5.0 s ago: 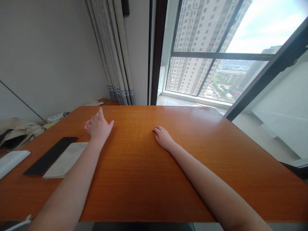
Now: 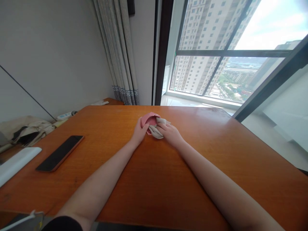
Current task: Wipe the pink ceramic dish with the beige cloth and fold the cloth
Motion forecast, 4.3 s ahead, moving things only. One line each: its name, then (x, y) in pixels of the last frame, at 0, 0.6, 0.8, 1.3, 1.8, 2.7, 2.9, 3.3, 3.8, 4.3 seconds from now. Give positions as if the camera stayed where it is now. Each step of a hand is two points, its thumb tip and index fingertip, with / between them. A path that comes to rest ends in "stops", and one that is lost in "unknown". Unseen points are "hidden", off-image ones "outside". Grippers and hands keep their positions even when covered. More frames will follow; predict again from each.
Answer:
beige cloth: (158, 129) (160, 129) (159, 127) (159, 130) (157, 131) (161, 133) (160, 131) (159, 132) (158, 133) (153, 137)
right hand: (159, 130)/(156, 129) (162, 130)/(160, 131) (160, 130)/(156, 129) (160, 136)/(158, 134) (158, 137)/(156, 133) (162, 135)/(160, 134) (160, 135)/(156, 132) (161, 135)/(157, 133) (162, 134)/(160, 135) (156, 137)/(151, 132)

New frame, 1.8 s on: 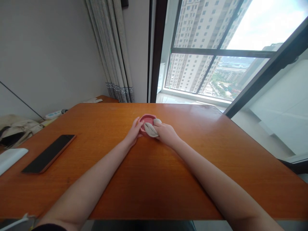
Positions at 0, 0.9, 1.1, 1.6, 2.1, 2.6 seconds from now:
beige cloth: (153, 128) (156, 130) (155, 128) (154, 129) (153, 130) (148, 134)

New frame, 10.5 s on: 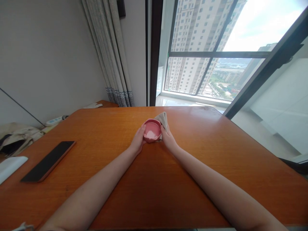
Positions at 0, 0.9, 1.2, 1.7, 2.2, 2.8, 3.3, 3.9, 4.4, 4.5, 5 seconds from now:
pink ceramic dish: (152, 130) (156, 133) (150, 127) (150, 130) (152, 133) (154, 135) (154, 134) (146, 130) (151, 129) (159, 130) (195, 124)
beige cloth: (162, 122) (162, 120) (162, 124) (163, 122) (162, 123) (162, 125) (163, 126) (158, 134) (154, 145) (153, 144) (153, 135)
left hand: (147, 125)/(150, 123) (151, 129)/(152, 124) (147, 126)/(147, 122) (145, 124)/(147, 122) (146, 126)/(149, 123) (148, 126)/(147, 125) (147, 126)/(148, 126) (140, 128)/(142, 125) (145, 125)/(147, 122) (148, 126)/(153, 125) (161, 148)/(162, 142)

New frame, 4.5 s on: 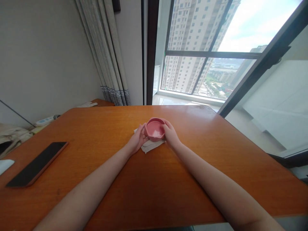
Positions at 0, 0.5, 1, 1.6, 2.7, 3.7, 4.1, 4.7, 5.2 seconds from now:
pink ceramic dish: (155, 129) (191, 123) stops
beige cloth: (149, 143) (149, 134) (148, 135) (134, 139) (145, 140) (141, 139) (134, 137) stops
left hand: (144, 125)/(150, 124) (157, 148)/(159, 142) (152, 143)/(152, 143) (119, 131)/(117, 131) (128, 135)/(128, 132) (127, 139)/(121, 140) (114, 134)/(112, 128) (140, 142)/(144, 140) (145, 149)/(146, 146)
right hand: (162, 124)/(160, 119) (199, 120)/(196, 118) (200, 122)/(198, 120) (145, 147)/(143, 136) (165, 131)/(167, 126) (158, 141)/(157, 134) (158, 141)/(155, 136) (156, 144)/(153, 138) (155, 144)/(152, 138)

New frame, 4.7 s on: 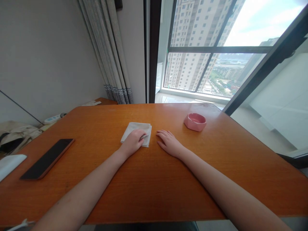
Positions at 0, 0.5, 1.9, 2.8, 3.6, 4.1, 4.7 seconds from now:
pink ceramic dish: (195, 122) (195, 122) (195, 122) (195, 122) (194, 122) (148, 135) (92, 127)
beige cloth: (137, 133) (137, 134) (181, 145) (214, 150) stops
left hand: (143, 139)/(147, 137) (148, 146)/(149, 143) (144, 143)/(148, 140) (150, 139)/(150, 140) (149, 140)/(150, 141) (153, 148)/(153, 142) (101, 131)/(97, 129)
right hand: (159, 142)/(156, 136) (158, 142)/(155, 136) (198, 156)/(192, 148) (151, 141)/(143, 134) (188, 126)/(192, 124) (150, 147)/(150, 144) (188, 135)/(186, 132)

